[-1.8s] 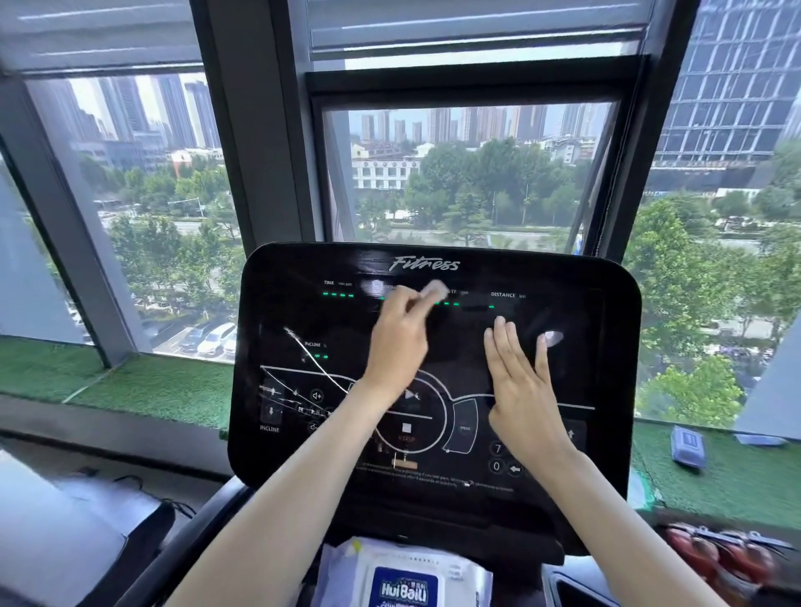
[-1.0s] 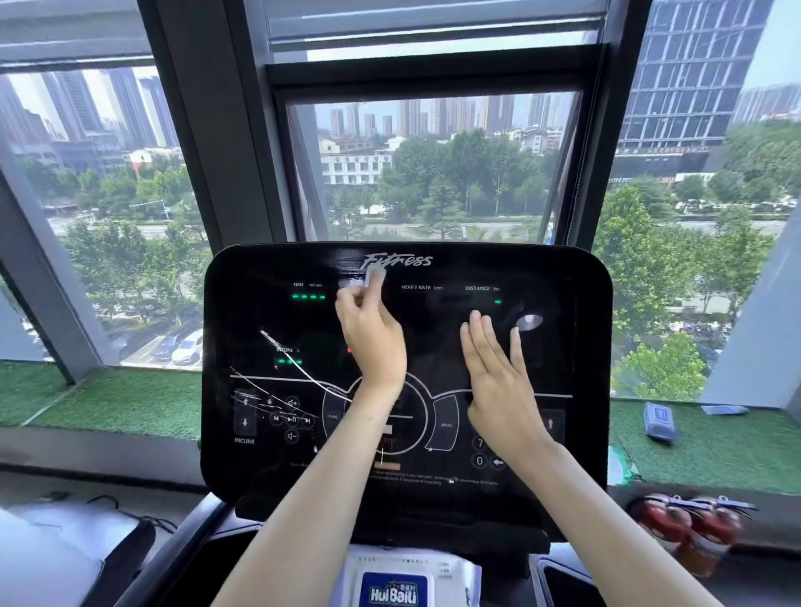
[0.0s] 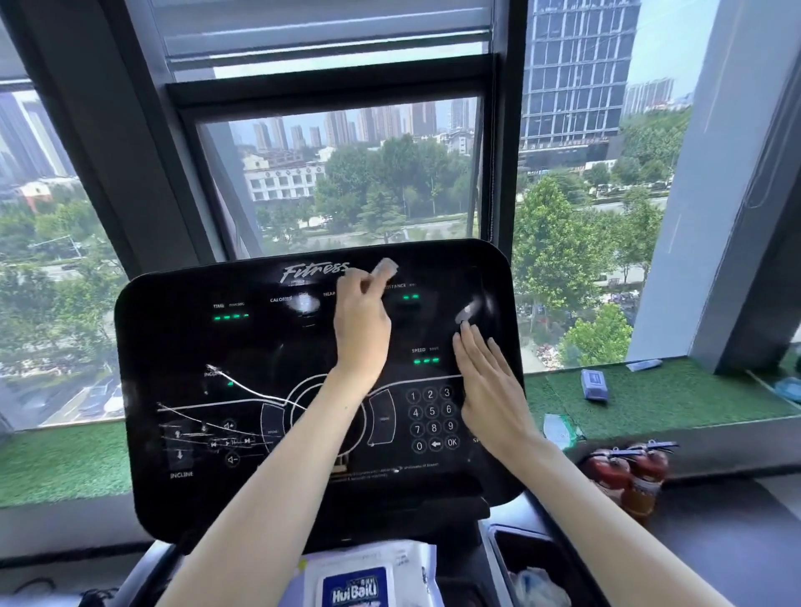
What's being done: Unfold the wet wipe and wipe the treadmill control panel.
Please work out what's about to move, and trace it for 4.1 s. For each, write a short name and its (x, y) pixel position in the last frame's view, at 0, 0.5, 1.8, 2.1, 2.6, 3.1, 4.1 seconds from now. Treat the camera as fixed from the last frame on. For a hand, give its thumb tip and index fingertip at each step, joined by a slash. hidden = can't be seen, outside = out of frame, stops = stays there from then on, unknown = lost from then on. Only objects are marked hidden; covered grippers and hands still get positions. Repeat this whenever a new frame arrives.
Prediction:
white wet wipe: (386, 268) (435, 273) (477, 314) (482, 333) (467, 317) (475, 339) (386, 295)
left hand: (374, 301)/(390, 273) (418, 290)/(440, 272) (447, 329)/(475, 320) (448, 349)/(480, 335) (437, 334)/(466, 321) (448, 366)/(479, 342) (374, 325)/(392, 299)
right hand: (484, 400)/(463, 336) (485, 393)/(463, 332) (483, 394)/(462, 337) (504, 421)/(485, 374) (501, 449)/(485, 395) stops

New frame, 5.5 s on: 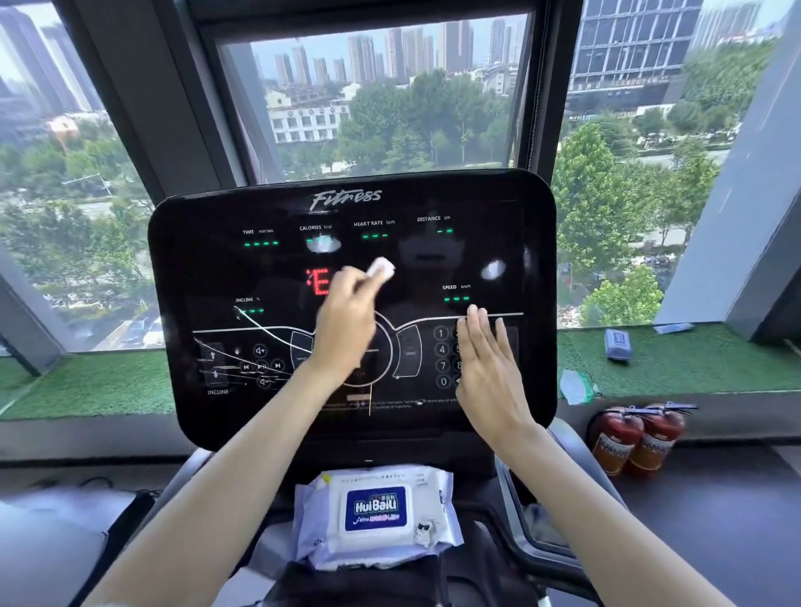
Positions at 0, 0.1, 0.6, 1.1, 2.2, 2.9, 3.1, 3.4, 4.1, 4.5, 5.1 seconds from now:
white wet wipe: (380, 269) (342, 255) (409, 286) (349, 263) (320, 292) (220, 295) (184, 286) (185, 283) (192, 262) (264, 247) (226, 224)
left hand: (364, 293)/(384, 265) (341, 282)/(346, 248) (387, 311)/(411, 279) (338, 288)/(349, 256) (311, 315)/(322, 284) (225, 318)/(220, 287) (189, 302)/(181, 272) (193, 303)/(182, 268) (199, 280)/(191, 247) (255, 272)/(266, 238) (221, 252)/(228, 218)
right hand: (479, 375)/(471, 322) (476, 374)/(472, 324) (465, 375)/(455, 317) (419, 379)/(405, 329) (390, 376)/(374, 326) (338, 377)/(320, 330) (338, 375)/(322, 331) (337, 368)/(325, 330) (341, 376)/(326, 332) stops

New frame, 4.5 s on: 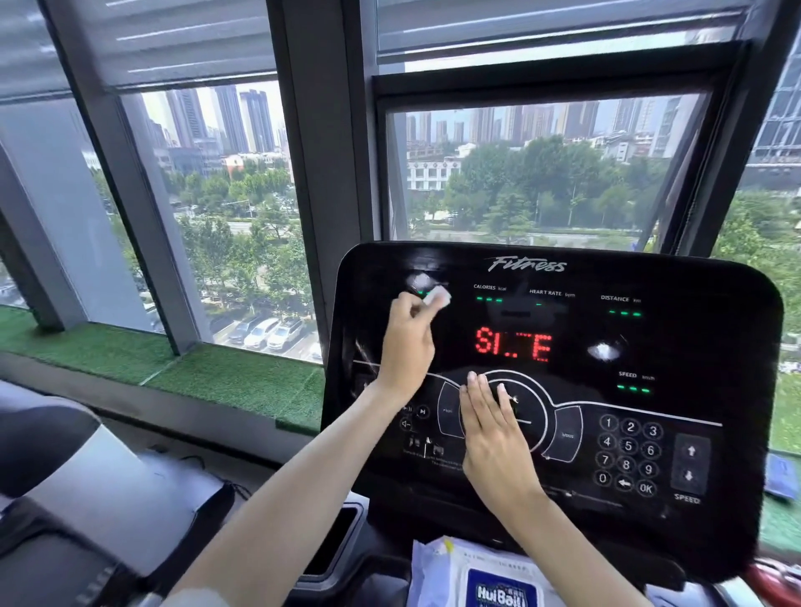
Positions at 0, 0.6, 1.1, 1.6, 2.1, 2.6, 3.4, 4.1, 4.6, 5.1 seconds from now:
white wet wipe: (437, 298) (408, 272) (399, 274) (455, 390) (419, 395) (366, 351) (353, 420) (405, 415) (386, 361) (455, 427)
left hand: (423, 318)/(441, 290) (398, 296)/(411, 267) (391, 297)/(408, 268) (461, 410)/(458, 399) (409, 408)/(423, 387) (364, 372)/(368, 341) (356, 439)/(357, 409) (394, 435)/(404, 407) (388, 381)/(390, 352) (434, 442)/(454, 420)
right hand: (488, 450)/(475, 392) (488, 444)/(476, 392) (487, 451)/(476, 394) (486, 457)/(469, 403) (455, 528)/(448, 458) (458, 536)/(451, 465) (459, 533)/(447, 471) (463, 537)/(445, 473) (464, 545)/(446, 476) (511, 555)/(495, 490)

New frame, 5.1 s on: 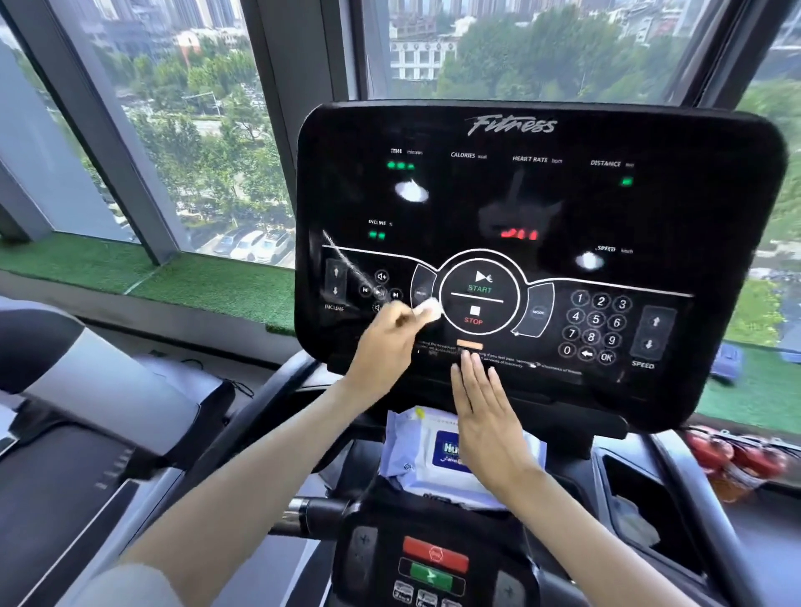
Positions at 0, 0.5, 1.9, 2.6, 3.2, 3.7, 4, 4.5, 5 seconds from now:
white wet wipe: (428, 309) (401, 300) (456, 325) (460, 306) (483, 294) (475, 252) (500, 277) (493, 236) (539, 307)
left hand: (407, 323)/(427, 302) (385, 315)/(390, 306) (430, 340)/(452, 327) (430, 315)/(457, 310) (461, 308)/(484, 293) (453, 275)/(477, 257) (473, 290)/(502, 281) (471, 263)/(493, 240) (514, 325)/(537, 303)
right hand: (475, 416)/(464, 364) (480, 429)/(468, 379) (504, 413)/(499, 369) (481, 401)/(494, 357) (474, 400)/(493, 356) (473, 399)/(493, 356) (473, 401)/(493, 358) (473, 402)/(492, 359) (519, 403)/(537, 362)

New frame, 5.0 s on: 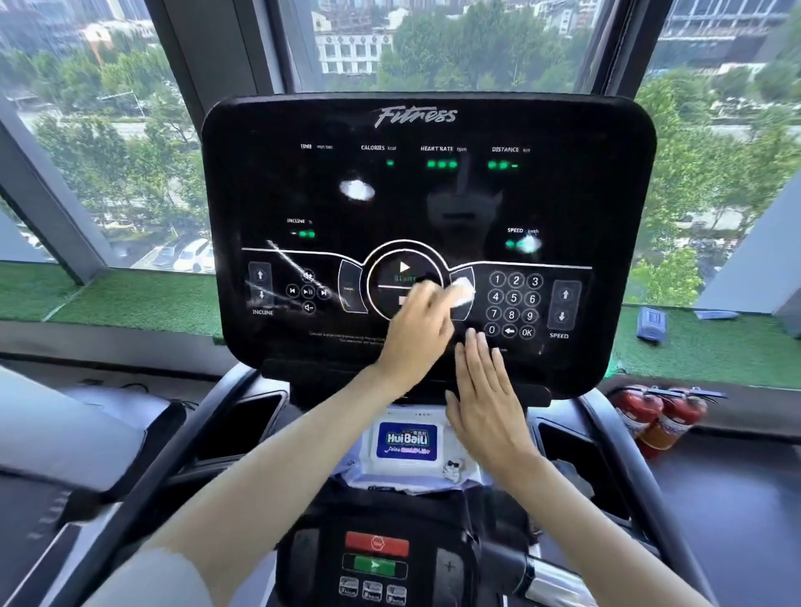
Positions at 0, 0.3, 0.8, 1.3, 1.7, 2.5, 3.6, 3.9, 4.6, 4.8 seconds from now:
white wet wipe: (461, 292) (410, 253) (457, 332) (399, 308) (417, 314) (466, 315) (477, 294) (480, 252) (509, 247) (538, 304)
left hand: (440, 311)/(459, 288) (400, 281)/(406, 262) (431, 347)/(458, 331) (382, 329)/(390, 312) (397, 340)/(413, 317) (442, 332)/(460, 318) (446, 313)/(475, 304) (455, 275)/(473, 262) (473, 276)/(505, 247) (535, 307)/(540, 304)
right hand: (452, 386)/(466, 344) (465, 384)/(480, 344) (462, 387)/(480, 344) (460, 387)/(479, 343) (479, 387)/(492, 347) (503, 397)/(506, 356) (528, 401)/(513, 353) stops

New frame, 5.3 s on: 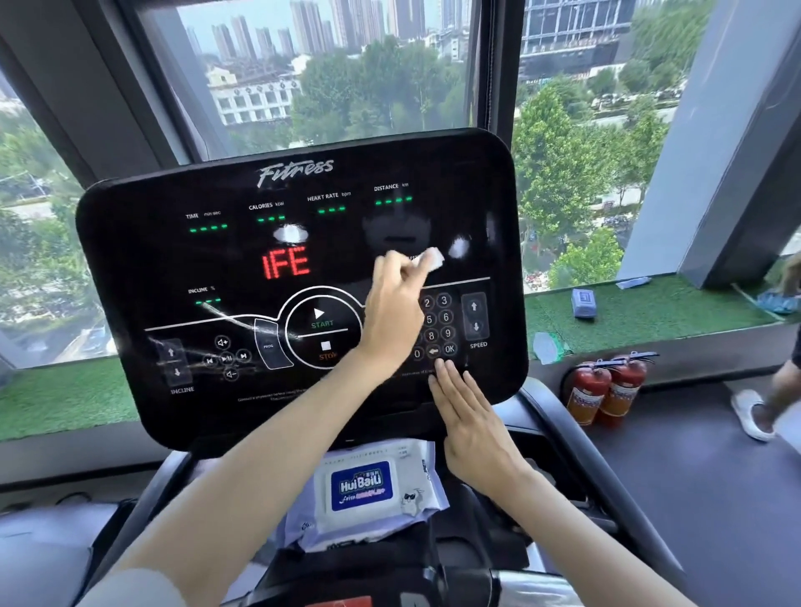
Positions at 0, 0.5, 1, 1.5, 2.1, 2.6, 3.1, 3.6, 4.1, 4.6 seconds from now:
white wet wipe: (429, 259) (471, 331) (452, 290) (466, 342) (424, 314) (419, 317) (450, 356) (489, 310) (486, 321) (455, 225)
left hand: (412, 283)/(432, 263) (435, 342)/(476, 322) (414, 312)/(454, 292) (427, 356)/(462, 345) (389, 327)/(426, 307) (396, 351)/(425, 316) (410, 376)/(452, 355) (461, 319)/(483, 311) (455, 308)/(475, 313) (438, 248)/(457, 232)
right hand: (459, 428)/(438, 375) (461, 427)/(440, 377) (488, 447)/(465, 398) (481, 439)/(465, 407) (481, 423)/(461, 405) (484, 417)/(463, 407) (484, 413)/(463, 408) (484, 422)/(463, 417) (479, 455)/(462, 393) (474, 441)/(456, 408)

